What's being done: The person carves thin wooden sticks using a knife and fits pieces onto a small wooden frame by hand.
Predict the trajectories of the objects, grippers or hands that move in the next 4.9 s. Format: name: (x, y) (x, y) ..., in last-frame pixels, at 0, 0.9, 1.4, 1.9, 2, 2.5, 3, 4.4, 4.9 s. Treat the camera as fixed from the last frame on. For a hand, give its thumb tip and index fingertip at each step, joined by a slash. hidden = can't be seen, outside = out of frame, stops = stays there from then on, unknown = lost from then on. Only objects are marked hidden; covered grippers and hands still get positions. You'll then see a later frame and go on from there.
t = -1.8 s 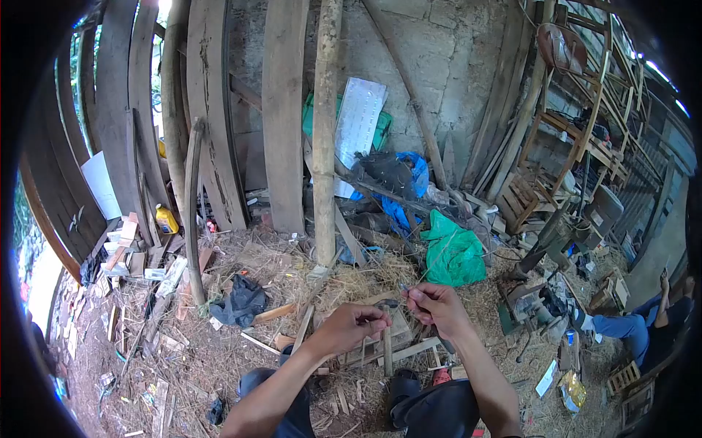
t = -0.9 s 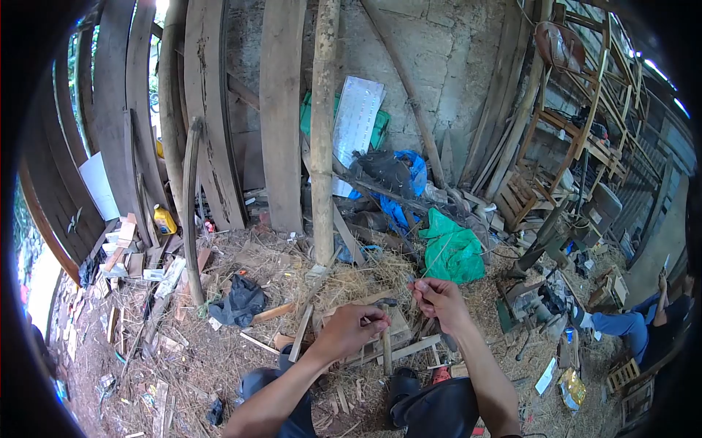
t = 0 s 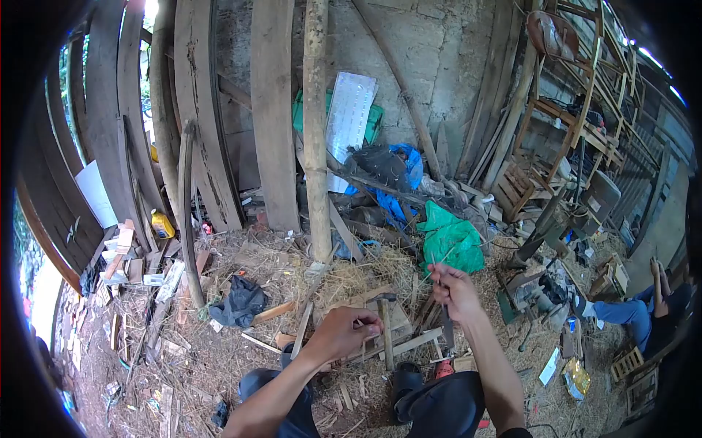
dark-handled knife: (442, 306) (413, 321) (423, 317) (434, 307) (419, 318) (431, 308) (430, 308) (436, 308) (426, 318)
left hand: (377, 329)/(377, 324) (375, 313)/(377, 308) (378, 316)/(379, 310) (374, 319)/(373, 315) (371, 316)/(370, 314) (370, 316)/(371, 314) (368, 318)/(370, 314) (373, 323)/(372, 317) (367, 321)/(368, 316)
right hand: (432, 277)/(425, 272) (394, 297)/(383, 293) (409, 285)/(398, 291) (429, 273)/(420, 273) (410, 287)/(401, 289) (427, 273)/(417, 276) (424, 273)/(417, 275) (423, 276)/(415, 283) (416, 286)/(408, 288)

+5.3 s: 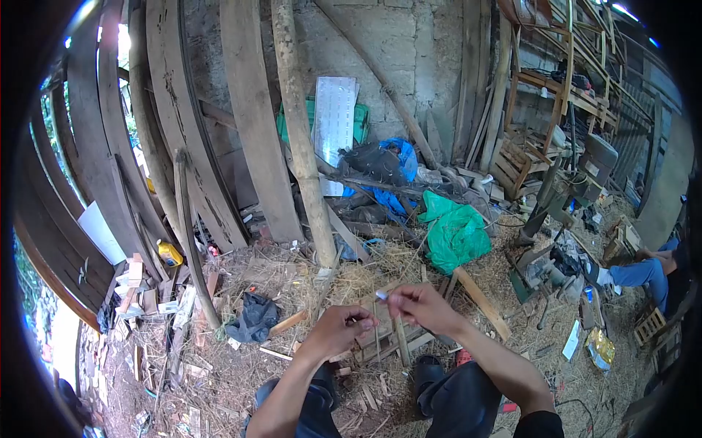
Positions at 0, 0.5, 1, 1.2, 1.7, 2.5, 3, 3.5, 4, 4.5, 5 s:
dark-handled knife: (417, 319) (433, 305) (431, 307) (436, 300) (424, 311) (440, 298) (435, 301) (449, 297) (459, 296) (453, 312) (459, 303)
thin wooden stick: (395, 297) (398, 300) (404, 282) (404, 277) (401, 285) (413, 268) (409, 272) (418, 277) (440, 269) (444, 272) (443, 278)
left hand: (371, 323)/(372, 322) (372, 330)/(374, 327) (368, 321)/(368, 319) (367, 320)/(368, 318) (368, 316)/(371, 312) (366, 310)/(370, 304) (368, 317)/(374, 304) (367, 322)/(376, 309) (399, 313)/(402, 309) (411, 316)/(413, 312) (399, 318)/(403, 313)
right hand: (393, 301)/(388, 307) (418, 269)/(411, 275) (414, 279)/(406, 285) (423, 266)/(418, 276) (410, 282)/(401, 285) (431, 263)/(421, 261) (424, 266)/(417, 268) (440, 261)/(433, 260) (447, 264)/(439, 270) (437, 282)/(435, 289) (449, 271)/(442, 277)

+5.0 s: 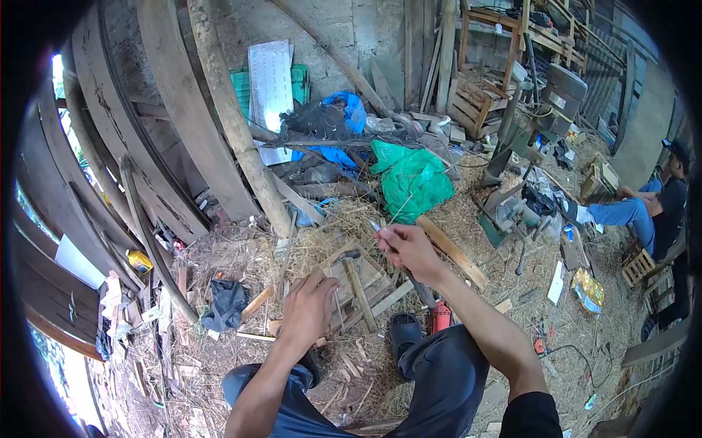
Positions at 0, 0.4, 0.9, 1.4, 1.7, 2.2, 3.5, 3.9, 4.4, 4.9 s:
dark-handled knife: (404, 264) (458, 247) (454, 297) (471, 305) (479, 287) (489, 239) (350, 268) (342, 278) (371, 261) (353, 271)
thin wooden stick: (376, 239) (444, 216) (448, 265) (462, 269) (465, 239) (470, 185) (351, 199) (338, 200) (371, 205) (368, 202)
small I-shaped wooden frame: (429, 300) (429, 300) (429, 300) (429, 300) (436, 287) (419, 246) (317, 288) (297, 293) stops
left hand: (331, 291)/(335, 284) (344, 286)/(347, 283) (416, 262)/(416, 259) (430, 305)/(428, 300) (433, 281)/(433, 281) (382, 223)/(392, 221) (255, 250)/(295, 250) (291, 279)/(299, 266) (309, 294)/(308, 271) (315, 295)/(312, 275)
right hand: (386, 229)/(380, 237) (447, 220)/(441, 221) (451, 280)/(452, 281) (462, 285)/(460, 287) (469, 265)/(464, 267) (467, 202)/(462, 199) (325, 232)/(327, 236) (308, 249)/(317, 248) (352, 222)/(355, 221) (338, 229)/(346, 230)

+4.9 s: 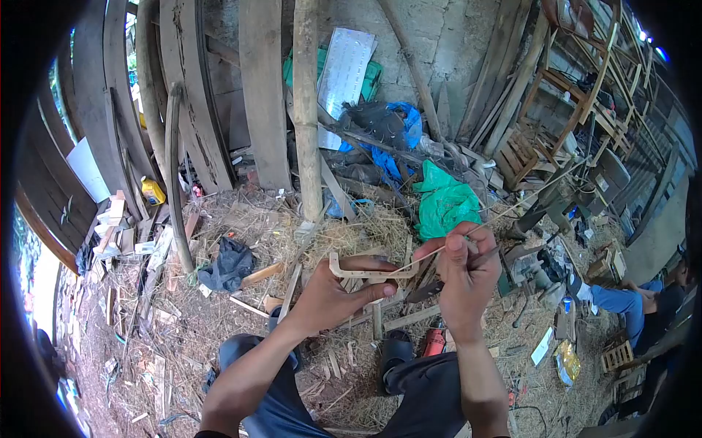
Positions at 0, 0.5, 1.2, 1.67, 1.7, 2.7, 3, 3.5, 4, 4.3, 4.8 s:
dark-handled knife: (452, 277) (433, 276) (445, 264) (423, 260) (425, 260) (436, 273) (427, 277) (456, 252) (414, 257) (410, 250) (400, 275)
thin wooden stick: (486, 222) (491, 215) (444, 223) (412, 247) (416, 247) (417, 257) (406, 266) (408, 241) (391, 235) (390, 241) (395, 240)
small I-shaped wooden frame: (367, 278) (369, 279) (353, 255) (345, 273) (346, 272) (352, 279) stops
left hand: (393, 290)/(391, 270) (394, 287)/(396, 268) (374, 257)/(372, 252) (342, 254)/(339, 255) (343, 254)/(339, 255) (331, 236)/(327, 230) (369, 249)/(364, 243) (340, 246)/(341, 242) (369, 254)/(369, 253) (384, 270)/(385, 269) (368, 267)/(374, 259)
right hand: (455, 237)/(453, 239) (428, 248)/(433, 246) (424, 231)/(423, 232) (404, 258)/(409, 261) (406, 257)/(412, 259) (402, 265)/(400, 266) (394, 277)/(396, 276) (462, 223)/(464, 208) (425, 237)/(423, 201) (421, 221)/(413, 204) (389, 248)/(377, 245)

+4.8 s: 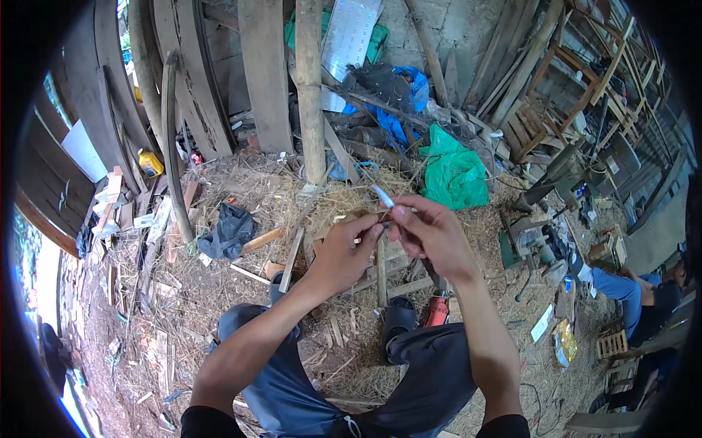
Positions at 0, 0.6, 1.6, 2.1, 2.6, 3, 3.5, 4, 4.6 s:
dark-handled knife: (414, 239) (421, 236) (443, 221) (435, 217) (449, 222) (431, 218) (473, 213) (493, 199) (447, 209)
thin wooden stick: (408, 200) (424, 194) (408, 193) (414, 195) (411, 197) (411, 195) (406, 194) (407, 192) (416, 198)
left hand: (378, 229)/(384, 221) (386, 229)/(389, 231) (368, 217)/(368, 218) (377, 224)/(378, 218) (379, 228)/(377, 225) (374, 224)/(375, 219) (364, 222)/(363, 221) (366, 224)/(366, 227) (375, 230)/(375, 237)
right hand: (403, 209)/(389, 205) (410, 216)/(402, 219) (444, 180)/(428, 178) (433, 185)/(418, 184) (443, 180)/(430, 184) (427, 186)/(412, 189) (474, 180)/(464, 174) (491, 173)/(480, 172) (441, 179)/(427, 185)

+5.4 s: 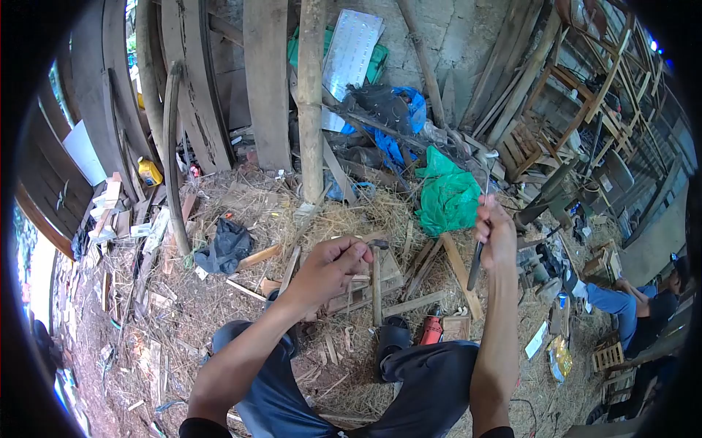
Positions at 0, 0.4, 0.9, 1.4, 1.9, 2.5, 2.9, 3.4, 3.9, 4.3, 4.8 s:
dark-handled knife: (483, 224) (412, 261) (421, 260) (469, 235) (436, 242) (438, 243) (449, 242) (439, 235) (460, 240) (441, 243) (442, 244)
thin wooden stick: (406, 222) (406, 219) (409, 222) (412, 222) (414, 222) (415, 222) (422, 223) (409, 217) (417, 228) (412, 222) (418, 227)
left hand: (363, 247)/(367, 263) (373, 248)/(378, 263) (378, 252)/(375, 256) (378, 258)/(377, 261) (377, 254)/(376, 253) (375, 254)/(373, 251) (383, 256)/(380, 254) (369, 248)/(366, 245) (376, 264)/(371, 263) (369, 252)/(367, 256) (381, 256)/(379, 257)
right hand: (492, 194)/(479, 199) (396, 227)/(383, 236) (404, 225)/(394, 234) (469, 196)/(459, 200) (430, 208)/(418, 212) (433, 209)/(420, 208) (448, 201)/(439, 203) (439, 204)/(423, 199) (466, 202)/(458, 204) (438, 208)/(424, 204) (433, 206)/(423, 213)

